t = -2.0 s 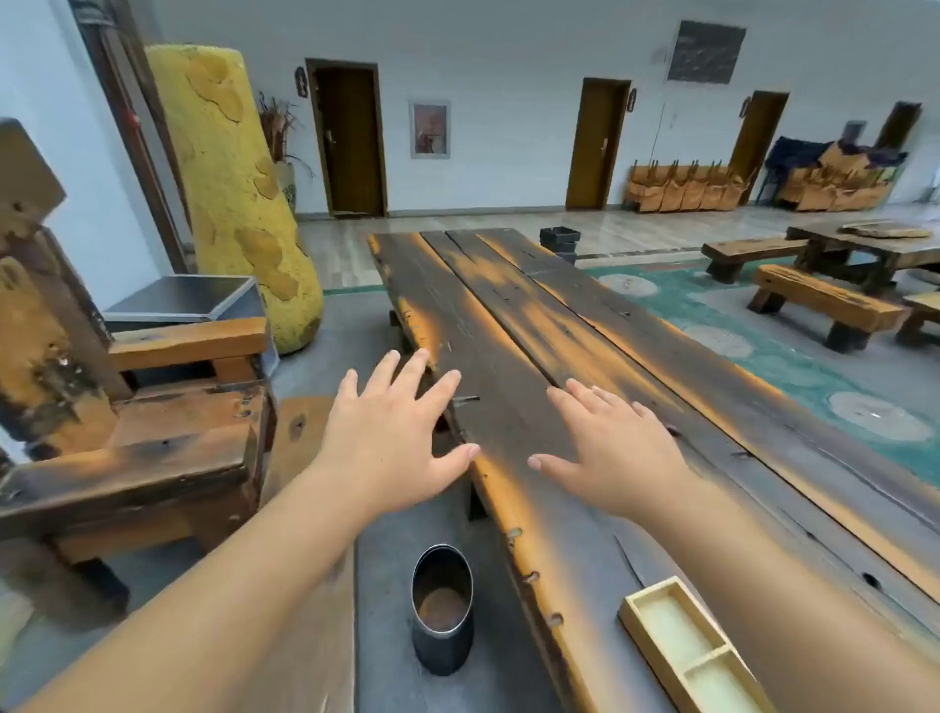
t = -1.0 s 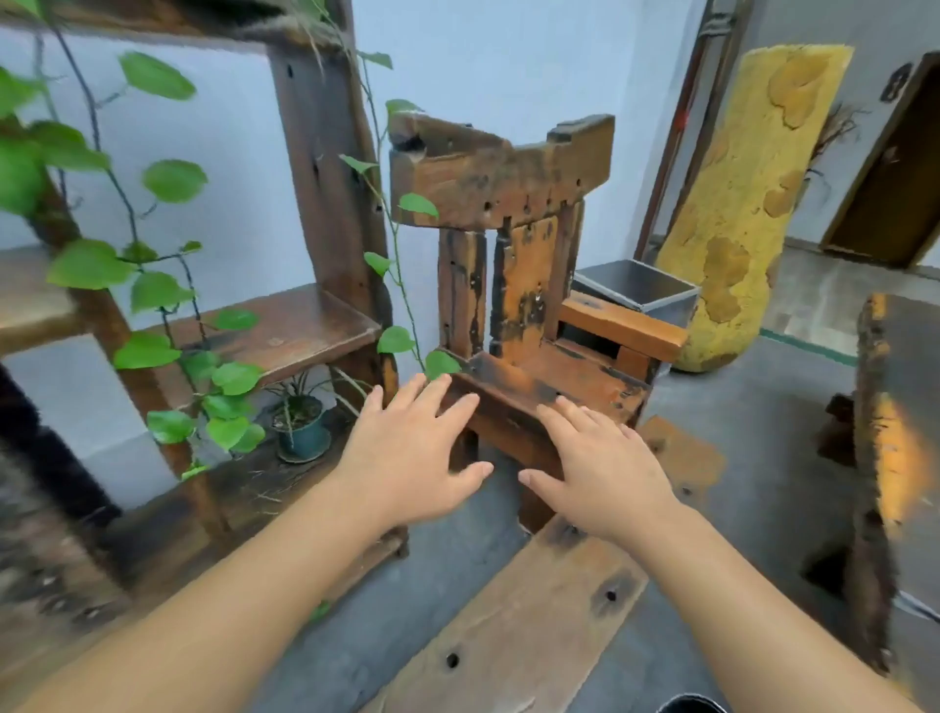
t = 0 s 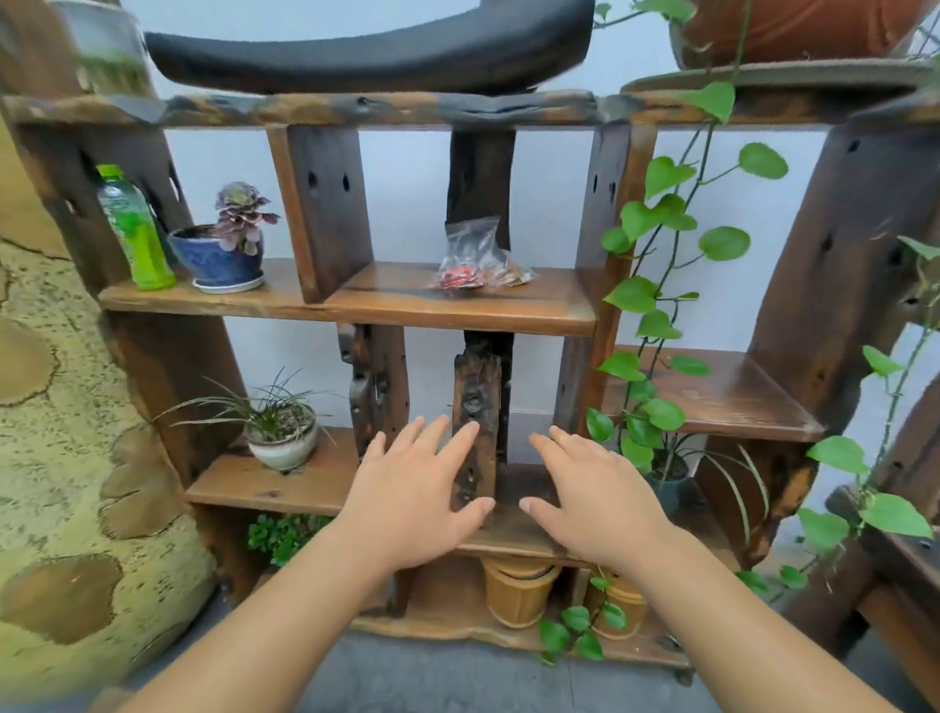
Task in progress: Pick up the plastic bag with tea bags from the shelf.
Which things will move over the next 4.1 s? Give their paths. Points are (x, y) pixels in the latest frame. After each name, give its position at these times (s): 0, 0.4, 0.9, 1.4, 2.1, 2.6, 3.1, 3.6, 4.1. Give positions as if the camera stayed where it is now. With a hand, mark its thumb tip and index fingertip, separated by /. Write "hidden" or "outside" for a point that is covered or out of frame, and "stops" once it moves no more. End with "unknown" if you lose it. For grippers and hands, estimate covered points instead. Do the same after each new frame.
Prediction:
clear zip bag for brown tea bags: (502, 269) (502, 269) (502, 269) (502, 269) (491, 269) (502, 262) (505, 227) (461, 258) (456, 255)
bunch of brown and white tea bags: (505, 275) (505, 275) (505, 275) (505, 275) (492, 281) (501, 278) (505, 243) (461, 269) (457, 264)
left hand: (492, 494)/(476, 413) (432, 403)/(427, 340) (442, 304)/(437, 264) (458, 299)/(449, 264) (456, 267)/(459, 276) (461, 269)/(438, 257) (440, 254)/(433, 254) (461, 256)/(451, 245) (449, 257)/(447, 243)
right hand: (517, 493)/(528, 422) (456, 408)/(473, 352) (465, 323)/(479, 296) (475, 286)/(489, 276) (495, 253)/(518, 266) (491, 264)/(506, 263) (503, 244)/(509, 233) (467, 263)/(475, 269) (454, 271)/(468, 255)

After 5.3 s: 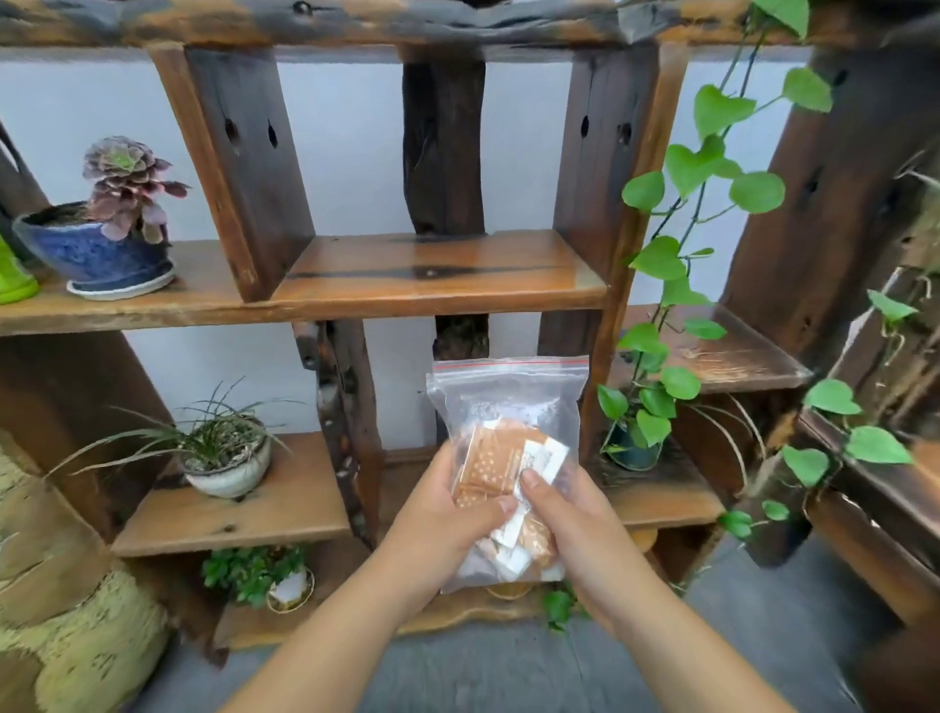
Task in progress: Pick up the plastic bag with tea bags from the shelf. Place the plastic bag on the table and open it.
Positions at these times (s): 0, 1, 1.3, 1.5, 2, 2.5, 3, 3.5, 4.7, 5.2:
clear zip bag for brown tea bags: (508, 468) outside outside hidden hidden hidden hidden hidden hidden hidden
bunch of brown and white tea bags: (508, 492) outside outside hidden hidden hidden hidden hidden hidden hidden
left hand: (510, 503)/(506, 443) outside outside unknown
right hand: (518, 475)/(510, 452) outside outside unknown

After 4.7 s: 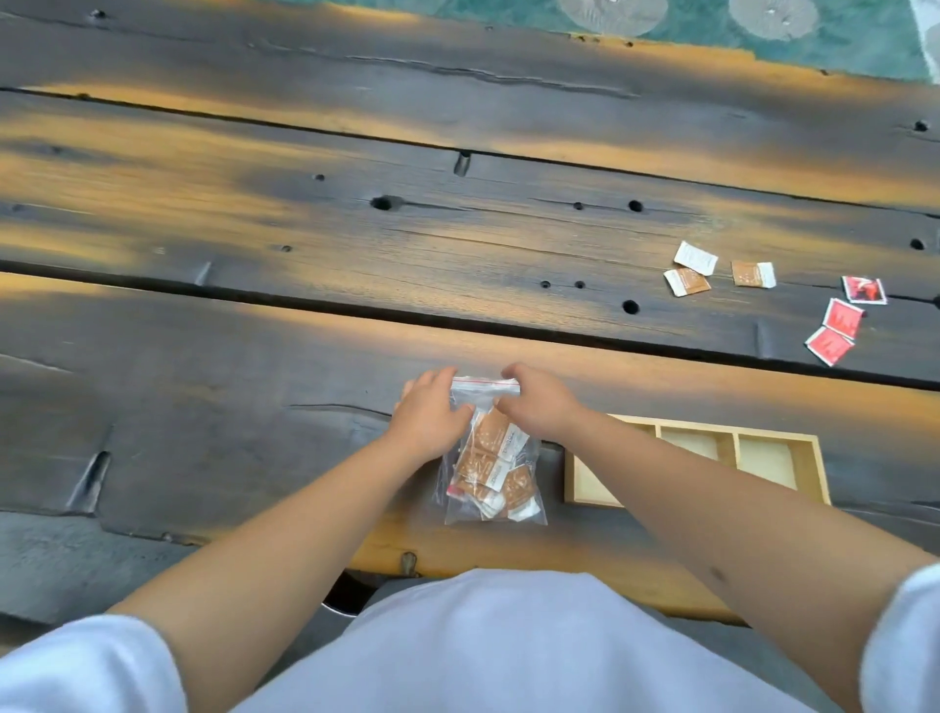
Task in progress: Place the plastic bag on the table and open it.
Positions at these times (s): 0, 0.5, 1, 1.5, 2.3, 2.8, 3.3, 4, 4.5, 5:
clear zip bag for brown tea bags: (492, 453) (495, 453) (498, 463) (527, 519) (692, 593) (679, 594) (678, 590) (674, 593) (672, 592) (665, 587)
clear zip bag of red tea bags: (457, 459) (473, 440) stops
bunch of brown and white tea bags: (493, 466) (496, 467) (500, 475) (527, 532) (702, 614) (684, 627) (684, 624) (682, 633) (677, 632) (670, 622)
left hand: (471, 398)/(452, 361) (488, 411)/(482, 372) (491, 417)/(490, 421) (511, 486)/(522, 491) (655, 548)/(633, 533) (671, 564)/(674, 577) (665, 550)/(675, 564) (658, 566)/(665, 576) (649, 577)/(662, 591) (650, 571)/(657, 592)
right hand: (497, 396)/(506, 368) (513, 401)/(503, 377) (515, 411)/(515, 419) (549, 485)/(546, 487) (685, 568)/(703, 596) (666, 573)/(677, 590) (649, 569)/(687, 588) (663, 575)/(679, 590) (667, 576)/(679, 598) (667, 567)/(671, 595)

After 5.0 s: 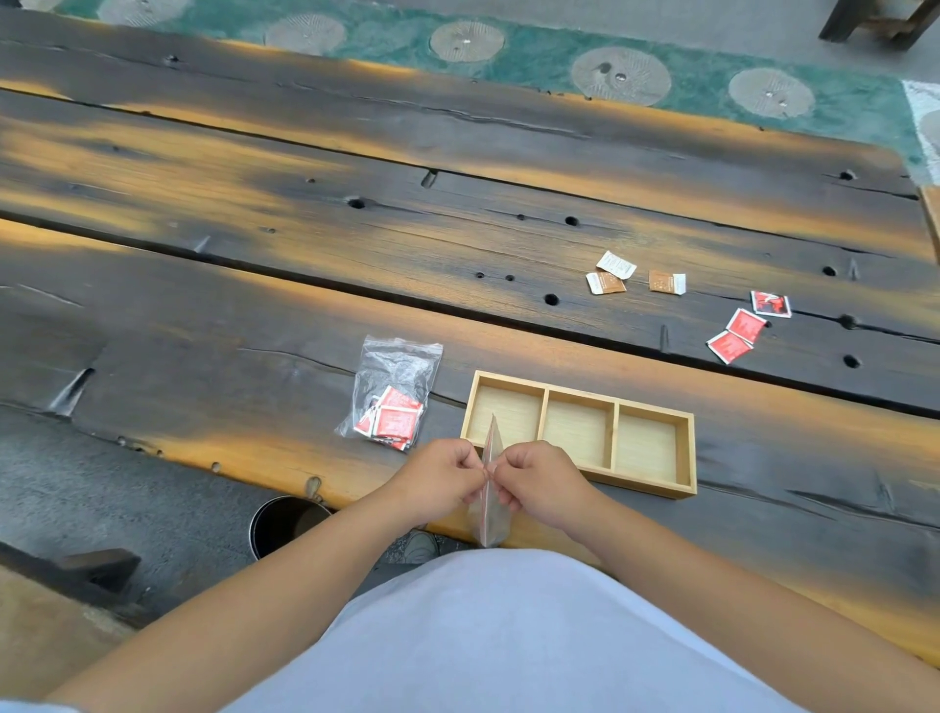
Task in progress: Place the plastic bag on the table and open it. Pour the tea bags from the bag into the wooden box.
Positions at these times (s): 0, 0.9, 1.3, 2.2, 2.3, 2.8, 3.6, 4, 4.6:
clear zip bag for brown tea bags: (491, 485) (489, 484) (489, 490) (484, 399) (484, 407) (496, 447) (503, 436) (508, 421) (511, 418)
bunch of brown and white tea bags: (489, 515) (487, 485) (487, 489) (489, 428) (490, 442) (492, 481) (497, 451) (503, 415) (504, 403)
left hand: (481, 473)/(477, 483) (436, 459)/(438, 466) (432, 468)/(444, 482) (505, 459)/(486, 391) (494, 447)/(492, 401) (509, 466)/(503, 445) (499, 430)/(506, 443) (487, 426)/(502, 431) (486, 415)/(505, 417)
right hand: (497, 471)/(496, 494) (548, 452)/(542, 458) (551, 475)/(537, 487) (493, 398)/(495, 344) (496, 391)/(516, 330) (506, 457)/(504, 439) (521, 449)/(504, 461) (536, 433)/(522, 433) (534, 422)/(521, 404)

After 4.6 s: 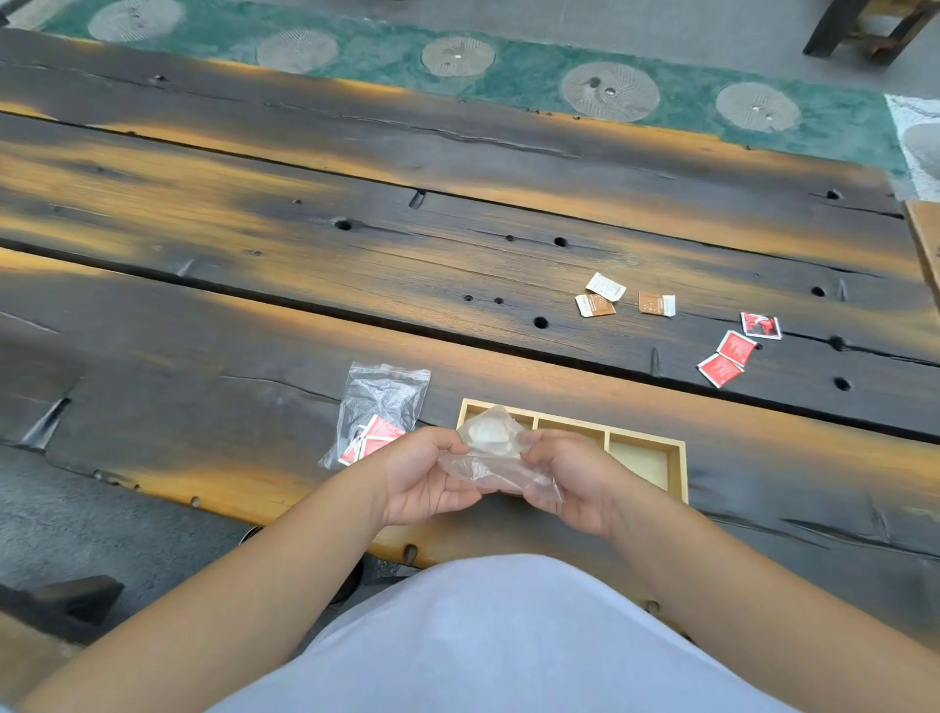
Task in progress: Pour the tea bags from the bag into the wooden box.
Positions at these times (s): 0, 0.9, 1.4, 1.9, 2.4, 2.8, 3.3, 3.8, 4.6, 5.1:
clear zip bag for brown tea bags: (496, 456) (491, 489) (498, 485) (494, 501) (508, 487) (514, 465) (575, 489) (721, 521) (724, 515) (706, 512)
bunch of brown and white tea bags: (492, 434) (489, 447) (479, 448) stops
left hand: (470, 454)/(491, 455) (476, 464)/(493, 468) (471, 470)/(485, 475) (463, 448)/(478, 464) (477, 426)/(490, 433) (505, 391)/(516, 398) (566, 411)/(580, 428) (707, 437)/(717, 443) (714, 427)/(710, 437) (678, 424)/(658, 400)
right hand: (520, 460)/(508, 440) (524, 526)/(513, 472) (529, 513)/(521, 468) (528, 530)/(520, 483) (561, 533)/(544, 481) (580, 467)/(588, 436) (662, 435)/(670, 449) (820, 457)/(820, 470) (791, 564)/(802, 573) (772, 546)/(793, 546)

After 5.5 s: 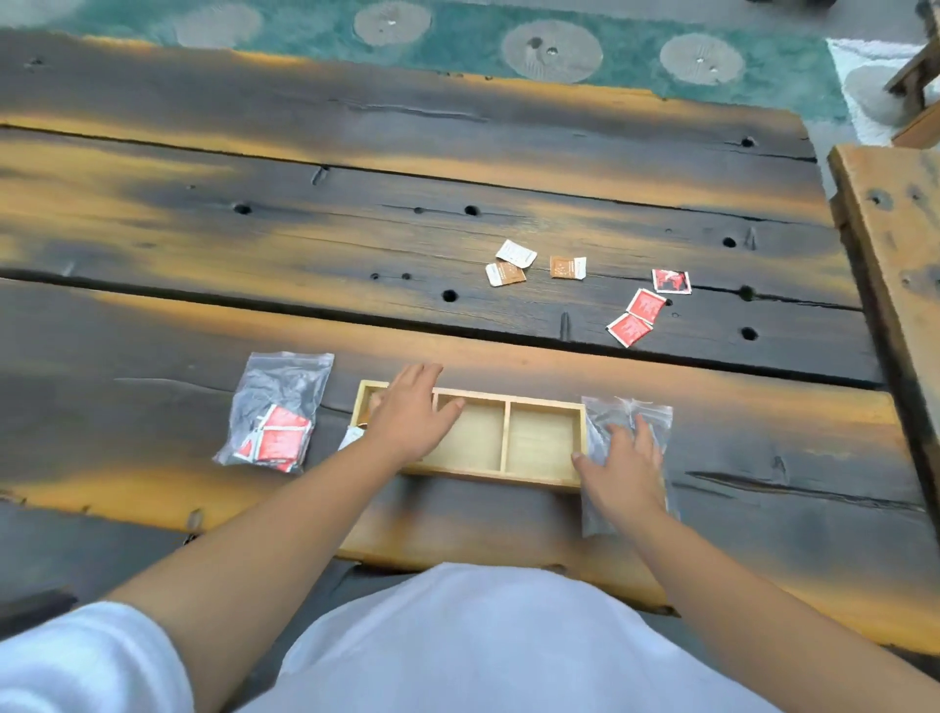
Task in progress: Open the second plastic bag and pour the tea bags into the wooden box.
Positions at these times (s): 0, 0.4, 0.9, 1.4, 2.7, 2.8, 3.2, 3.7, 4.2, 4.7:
clear zip bag of red tea bags: (278, 412) (278, 412) (280, 406) (287, 418) (289, 430) (288, 430) (256, 427) (232, 453) (236, 479) (234, 482)
left hand: (460, 395)/(440, 363) (272, 413)/(255, 383) (245, 409)/(246, 380) (261, 385)/(271, 376) (266, 382)/(269, 374) (264, 384)/(268, 378) (232, 374)/(228, 407) (188, 449)/(191, 457) (203, 484)/(198, 488) (191, 473)/(168, 463)
right hand: (577, 451)/(609, 425) (393, 422)/(407, 395) (274, 411)/(291, 393) (284, 380)/(295, 372) (312, 369)/(309, 369) (306, 377)/(303, 376) (243, 393)/(253, 407) (196, 456)/(199, 466) (224, 484)/(210, 490) (214, 481)/(202, 471)

